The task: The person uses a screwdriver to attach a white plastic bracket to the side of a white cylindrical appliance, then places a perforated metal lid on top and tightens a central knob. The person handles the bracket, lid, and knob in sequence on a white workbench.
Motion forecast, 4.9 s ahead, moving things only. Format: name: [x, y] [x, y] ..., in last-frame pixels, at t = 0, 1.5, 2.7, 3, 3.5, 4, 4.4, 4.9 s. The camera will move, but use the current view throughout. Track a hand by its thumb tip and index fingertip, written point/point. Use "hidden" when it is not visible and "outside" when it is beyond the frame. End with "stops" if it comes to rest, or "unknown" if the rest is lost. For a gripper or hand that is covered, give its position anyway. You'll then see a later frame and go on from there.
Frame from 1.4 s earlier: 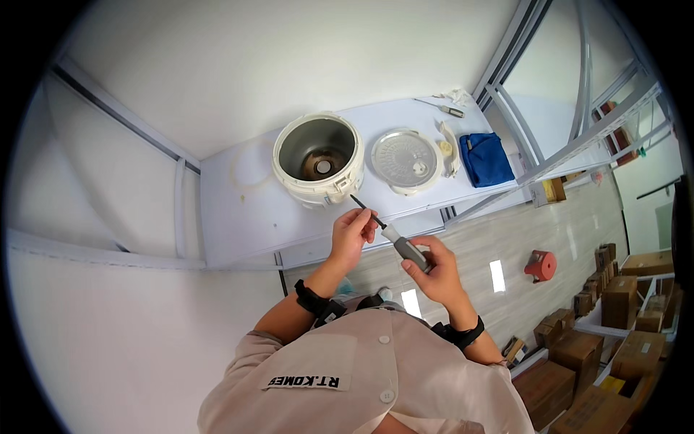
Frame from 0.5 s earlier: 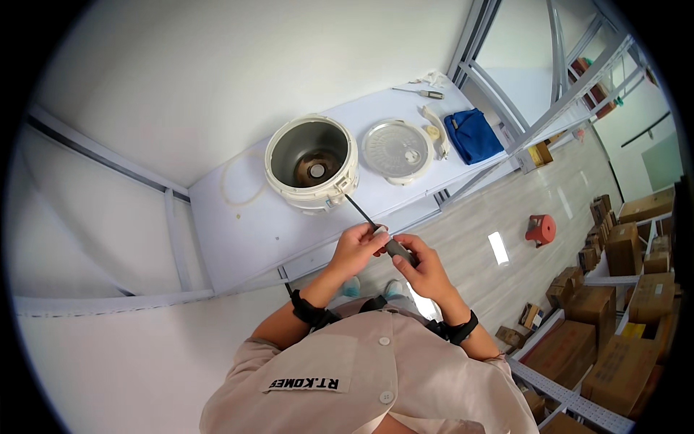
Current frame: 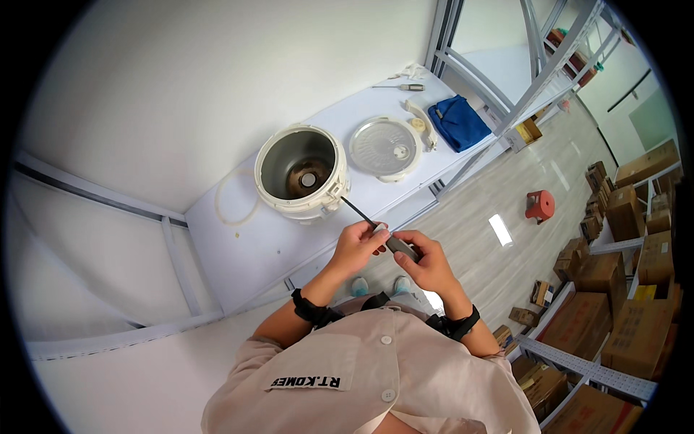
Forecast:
right hand: [395, 255]/[394, 236] [400, 254]/[397, 234] [397, 249]/[401, 231] [404, 244]/[395, 243] [401, 246]/[391, 243] [399, 245]/[393, 239] [390, 259]/[395, 239] [386, 264]/[389, 247]

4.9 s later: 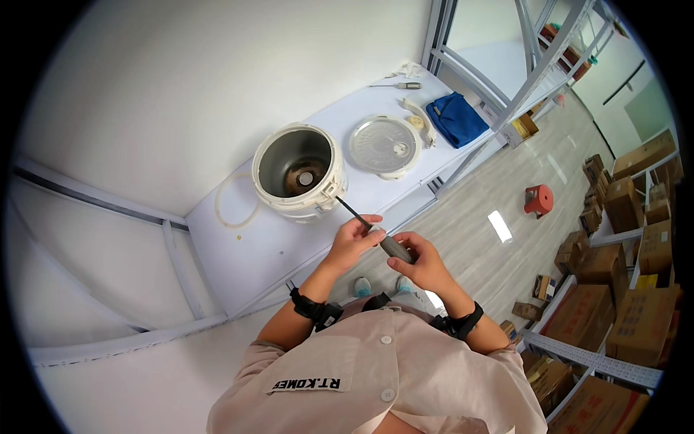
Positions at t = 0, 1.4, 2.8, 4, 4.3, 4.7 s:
grey-handled screwdriver with black shaft: [380, 235] [385, 231] [391, 233] [395, 230] [385, 214] [387, 221]
white plastic bracket: [331, 191] [331, 191] [336, 196] [348, 191] [327, 180] [332, 186]
left hand: [378, 233]/[382, 220] [386, 239]/[386, 223] [343, 203]/[350, 200] [354, 204]/[363, 198] [339, 194]/[342, 177] [342, 204]/[338, 173]
right hand: [390, 259]/[392, 243] [401, 252]/[397, 234] [404, 259]/[402, 237] [402, 255]/[398, 232] [393, 239]/[388, 215] [396, 244]/[391, 220]

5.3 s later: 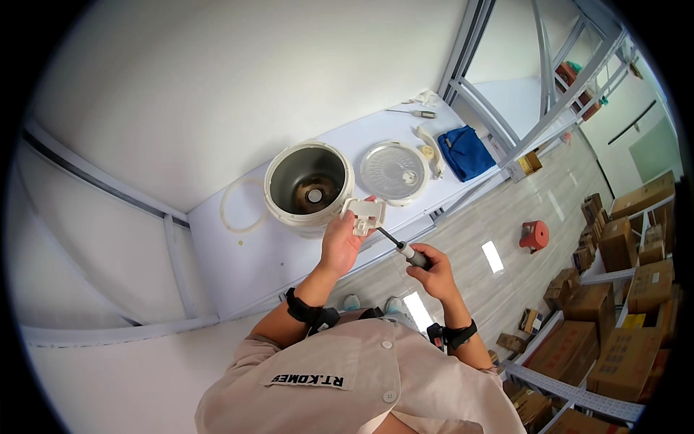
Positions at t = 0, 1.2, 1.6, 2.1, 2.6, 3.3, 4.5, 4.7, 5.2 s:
grey-handled screwdriver with black shaft: [403, 247] [434, 236] [426, 216] [425, 184] [428, 160] [425, 158] [429, 160] [423, 160] [410, 178]
white plastic bracket: [364, 214] [391, 236] [399, 225] [394, 187] [387, 177] stops
left hand: [352, 214]/[367, 199] [389, 234]/[394, 239] [388, 233]/[384, 238] [390, 193]/[383, 203] [387, 184]/[381, 196] [373, 186]/[372, 174] [381, 184]/[377, 172] [382, 186]/[376, 174] [397, 201]/[399, 193]
right hand: [408, 271]/[408, 249] [415, 250]/[420, 249] [406, 236]/[412, 233] [421, 206]/[422, 199] [430, 181]/[432, 176] [428, 177]/[430, 173] [432, 180]/[432, 175] [427, 180]/[427, 175] [421, 192]/[416, 183]

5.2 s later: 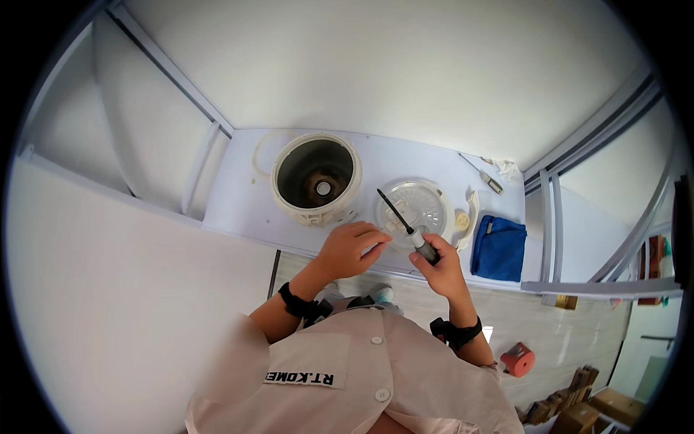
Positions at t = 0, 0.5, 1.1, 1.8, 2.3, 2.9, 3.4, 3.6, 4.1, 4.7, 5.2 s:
grey-handled screwdriver with black shaft: [413, 234] [378, 233] [360, 237] [374, 180] [382, 176] [310, 271] [316, 232] [311, 232] [312, 223] [282, 196] [280, 195]
white plastic rim ring: [317, 174] [317, 174] [320, 177] [320, 188] [317, 177] [260, 208] [267, 197] [263, 199] [279, 198] [283, 191] [283, 192]
left hand: [379, 246]/[385, 241] [318, 230]/[318, 203] [317, 229]/[318, 211] [296, 235]/[300, 219] [294, 231]/[297, 216] [271, 217]/[270, 212] [270, 215]/[266, 206] [263, 215]/[257, 205] [262, 195]/[255, 176] [262, 194]/[256, 172] [263, 195]/[254, 171]
right hand: [412, 255]/[416, 244] [360, 251]/[367, 246] [342, 252]/[351, 247] [357, 194]/[374, 189] [357, 188]/[372, 175] [282, 260]/[294, 255] [290, 243]/[301, 238] [287, 244]/[297, 232] [311, 231]/[309, 214] [300, 218]/[293, 198] [296, 219]/[291, 196]

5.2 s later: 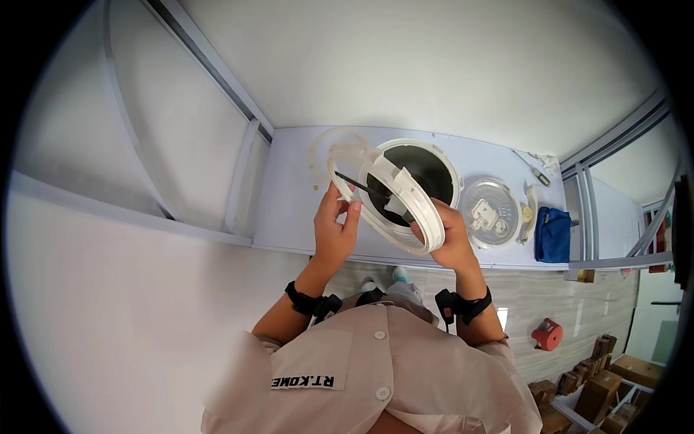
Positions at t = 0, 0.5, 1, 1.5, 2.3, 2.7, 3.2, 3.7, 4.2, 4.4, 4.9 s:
grey-handled screwdriver with black shaft: [393, 204] [410, 194] [477, 205] [489, 213] [446, 183] [438, 171] [430, 176] [446, 171] [457, 204] [469, 209] [467, 228]
white plastic rim ring: [386, 199] [402, 183] [413, 177] [411, 182] [409, 190] [410, 193] [411, 193] [411, 192] [411, 197] [417, 194] [425, 190]
white cylindrical cooker body: [414, 186] [414, 186] [414, 186] [414, 186] [408, 194] [409, 196] [410, 197] [409, 195] [410, 200] [414, 198] [422, 196]
left hand: [356, 203]/[340, 175] [361, 201]/[347, 171] [364, 193]/[354, 170] [369, 188]/[360, 169] [369, 195]/[362, 167] [368, 182]/[367, 161] [370, 183]/[372, 162] [378, 198]/[369, 163] [384, 233]/[364, 170] [395, 232]/[368, 172] [416, 231]/[379, 183]
right hand: [414, 229]/[409, 204] [429, 221]/[427, 201] [480, 227]/[485, 208] [490, 241]/[497, 229] [441, 219]/[458, 194] [438, 203]/[451, 183] [445, 212]/[447, 183] [447, 202]/[458, 182] [446, 232]/[465, 215] [450, 234]/[470, 222] [448, 254]/[464, 238]

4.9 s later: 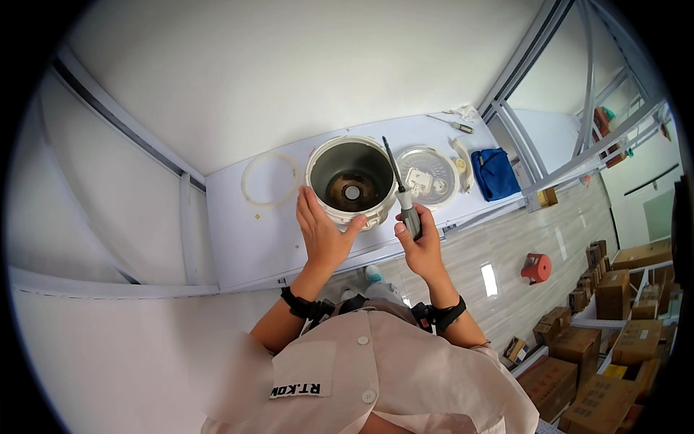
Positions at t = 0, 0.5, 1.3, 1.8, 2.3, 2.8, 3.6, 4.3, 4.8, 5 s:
grey-handled screwdriver with black shaft: [403, 195] [417, 197] [471, 168] [471, 162] [442, 163] [441, 164] [432, 168] [460, 173] [445, 203] [442, 204]
white plastic bracket: [419, 181] [419, 181] [413, 180] [424, 178] [445, 184] [444, 185] [432, 184] [431, 182] [435, 189] [432, 192]
left hand: [359, 218]/[309, 187] [400, 232]/[405, 229] [425, 192]/[401, 169] [436, 188]/[414, 167] [459, 193]/[441, 170] [457, 197]/[442, 171] [448, 193]/[428, 164] [442, 193]/[425, 167] [448, 200]/[431, 173] [445, 202]/[427, 177]
right hand: [396, 225]/[405, 206] [416, 225]/[423, 206] [475, 190]/[474, 176] [472, 186]/[474, 171] [453, 182]/[453, 166] [455, 178]/[453, 165] [446, 181]/[445, 167] [461, 188]/[465, 179] [452, 213]/[457, 203] [451, 212]/[455, 202]

